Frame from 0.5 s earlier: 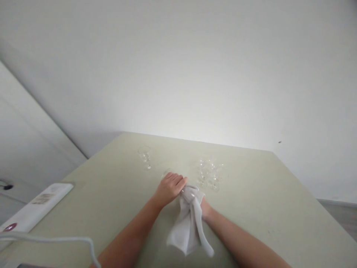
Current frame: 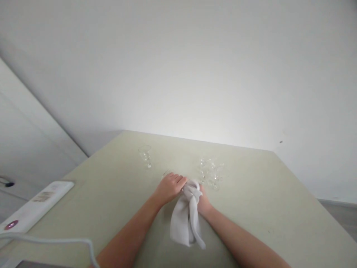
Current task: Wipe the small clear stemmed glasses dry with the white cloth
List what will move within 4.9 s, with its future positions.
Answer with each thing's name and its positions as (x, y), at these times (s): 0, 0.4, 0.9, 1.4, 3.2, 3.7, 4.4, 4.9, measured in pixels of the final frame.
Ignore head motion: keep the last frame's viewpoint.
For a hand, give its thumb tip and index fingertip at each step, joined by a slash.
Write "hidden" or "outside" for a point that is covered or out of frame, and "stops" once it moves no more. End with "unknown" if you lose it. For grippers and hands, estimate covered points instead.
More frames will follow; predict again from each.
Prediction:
white cloth: (186, 214) (187, 208) (187, 201) hidden (185, 235) (188, 233) (184, 224) (182, 217)
small clear stemmed glass: (185, 188) (185, 190) (183, 188) (182, 189) (186, 186) (188, 184) (178, 178) (174, 174)
left hand: (183, 184)/(185, 183) (184, 182)/(187, 180) (183, 187)/(182, 181) (180, 188)/(182, 183) (185, 186)/(193, 178) (189, 187)/(194, 179) (174, 176)/(180, 167) (179, 177)/(174, 162)

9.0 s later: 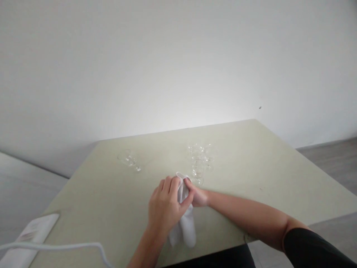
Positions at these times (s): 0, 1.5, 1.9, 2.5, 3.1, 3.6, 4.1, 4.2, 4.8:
white cloth: (185, 214) hidden (179, 220) (179, 206) (178, 204) (181, 202) (185, 207) (184, 209) (175, 216)
small clear stemmed glass: (129, 161) (129, 161) (128, 160) (159, 200) (166, 190) (168, 190) (167, 190) stops
left hand: (191, 191)/(182, 184) (121, 164)/(84, 169) (143, 161)/(124, 160) (152, 203)/(155, 198) (168, 185)/(170, 179) (168, 184)/(170, 181) (165, 184)/(168, 182) (166, 186)/(168, 183) (166, 187)/(166, 188)

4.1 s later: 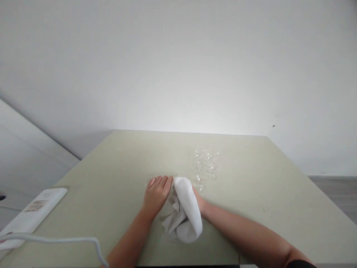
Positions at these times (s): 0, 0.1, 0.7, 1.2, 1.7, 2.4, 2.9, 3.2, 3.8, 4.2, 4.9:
white cloth: (184, 211) (183, 213) (172, 217) (180, 220) (184, 211) (185, 216) (182, 213) (176, 227) (191, 231) (200, 233) hidden
small clear stemmed glass: (169, 190) (168, 191) (167, 192) (172, 193) (175, 189) (177, 193) (156, 178) (171, 185) (174, 187) (180, 191) (168, 186)
left hand: (168, 184)/(171, 182) (168, 185)/(170, 184) (168, 187)/(168, 187) (173, 189)/(173, 192) (171, 184)/(172, 185) (174, 187)/(175, 187) (161, 183)/(158, 175) (168, 196)/(175, 181) (173, 195)/(182, 184) (182, 205)/(186, 180) (169, 195)/(173, 174)
right hand: (174, 190)/(176, 189) (174, 196)/(175, 188) (174, 195)/(175, 185) (176, 199)/(181, 201) (182, 194)/(185, 185) (182, 194)/(183, 190) (174, 192)/(179, 186) (170, 202)/(168, 194) unknown

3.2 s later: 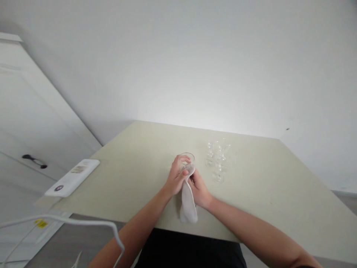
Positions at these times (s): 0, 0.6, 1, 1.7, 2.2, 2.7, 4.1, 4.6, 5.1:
white cloth: (189, 198) (201, 204) (209, 208) hidden hidden (206, 192) (224, 211) (226, 205) (213, 216)
small clear stemmed glass: (186, 165) (189, 167) (193, 172) (184, 165) (183, 167) (190, 167) (212, 165) stops
left hand: (185, 170)/(189, 163) (189, 171)/(194, 166) (195, 180)/(199, 164) (186, 170)/(188, 157) (193, 173)/(182, 157) (195, 174)/(189, 160) (209, 176)/(207, 173) (209, 176)/(207, 172) (205, 179)/(199, 181)

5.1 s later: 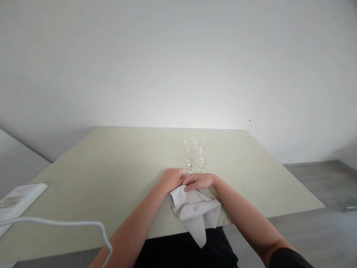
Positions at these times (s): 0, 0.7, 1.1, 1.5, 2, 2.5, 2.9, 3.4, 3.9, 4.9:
bunch of small clear stemmed glasses: (194, 146) (194, 146) (194, 146) (194, 146) (194, 146) (194, 146) (196, 147) (161, 137) (130, 151) (132, 149)
left hand: (187, 177)/(181, 180) (186, 177)/(182, 180) (186, 178)/(183, 180) (187, 178)/(182, 180) (177, 166)/(176, 165) (192, 141)/(200, 139) (192, 143)/(198, 140) (158, 134)/(159, 134) (130, 144)/(129, 144) (198, 153)/(205, 157)

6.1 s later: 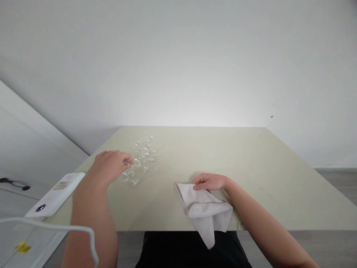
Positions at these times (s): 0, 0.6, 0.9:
white cloth: (205, 209) (205, 209) (195, 188)
left hand: (128, 164)/(132, 165) (125, 162)/(131, 153) (163, 155)/(165, 152)
right hand: (194, 190)/(197, 194) (195, 190)/(197, 193) (198, 165)/(195, 166)

